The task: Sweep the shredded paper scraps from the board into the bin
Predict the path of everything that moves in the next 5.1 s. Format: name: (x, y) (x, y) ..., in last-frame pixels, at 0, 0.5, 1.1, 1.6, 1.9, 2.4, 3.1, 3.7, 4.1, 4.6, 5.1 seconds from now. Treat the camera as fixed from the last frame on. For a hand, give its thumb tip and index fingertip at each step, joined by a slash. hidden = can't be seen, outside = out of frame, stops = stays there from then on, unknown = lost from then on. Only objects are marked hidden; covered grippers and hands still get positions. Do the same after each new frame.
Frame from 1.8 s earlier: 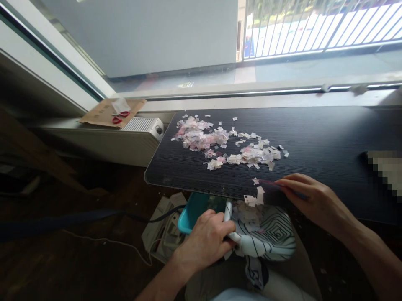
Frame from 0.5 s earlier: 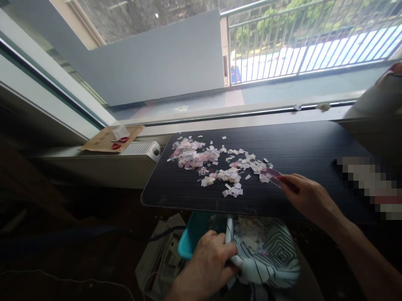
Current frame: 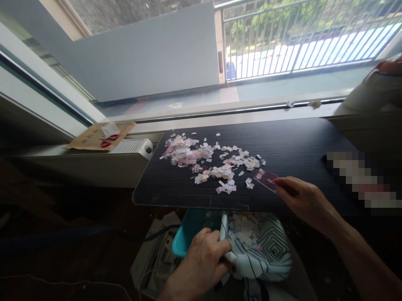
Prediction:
pink transparent ruler: (268, 181) (249, 183) (248, 188) (244, 190) (246, 189) (244, 190) (237, 191) (235, 192) (234, 195) (233, 194) (230, 197)
right hand: (278, 189)/(272, 185) (258, 189)/(253, 185) (257, 192)/(252, 189) (256, 193)/(251, 189) (255, 192)/(251, 189) (251, 194)/(247, 192) (245, 195)/(241, 193) (243, 195)/(239, 193) (242, 197)/(238, 195) (241, 196)/(237, 194) (239, 200)/(235, 199)

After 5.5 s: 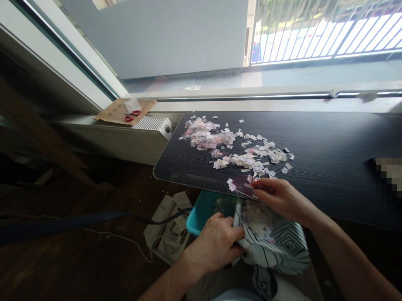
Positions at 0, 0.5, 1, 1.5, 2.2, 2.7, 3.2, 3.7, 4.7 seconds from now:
pink transparent ruler: (246, 186) (249, 185) (245, 187) (264, 184) (255, 187) (244, 184) (247, 183) (267, 188) (256, 188)
bin with patterned liner: (271, 236) (272, 236) (273, 237) (273, 236) (275, 237) (276, 238) (276, 238) (267, 233) (260, 231)
left hand: (241, 250)/(238, 243) (242, 251)/(238, 243) (243, 251)/(238, 243) (245, 252)/(239, 243) (245, 252)/(240, 243) (246, 252)/(241, 242) (245, 252)/(240, 243) (238, 247)/(235, 242) (232, 242)/(229, 240)
right hand: (256, 191)/(249, 190) (257, 189)/(252, 188) (255, 191)/(250, 191) (271, 189)/(266, 186) (262, 191)/(257, 187) (254, 188)/(248, 187) (259, 187)/(252, 185) (279, 191)/(272, 188) (269, 193)/(260, 191)

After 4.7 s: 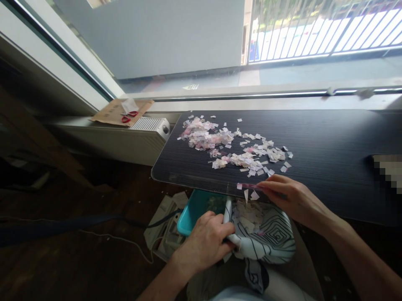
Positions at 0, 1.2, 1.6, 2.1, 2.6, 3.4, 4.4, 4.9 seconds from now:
pink transparent ruler: (255, 187) (276, 181) (271, 178) (275, 180) (265, 182) (276, 189) (275, 178) (264, 185)
right hand: (268, 192)/(259, 190) (289, 187)/(280, 183) (285, 187)/(274, 182) (288, 187)/(279, 182) (281, 191)/(270, 187) (290, 196)/(282, 195) (287, 186)/(281, 184) (280, 194)/(274, 195)

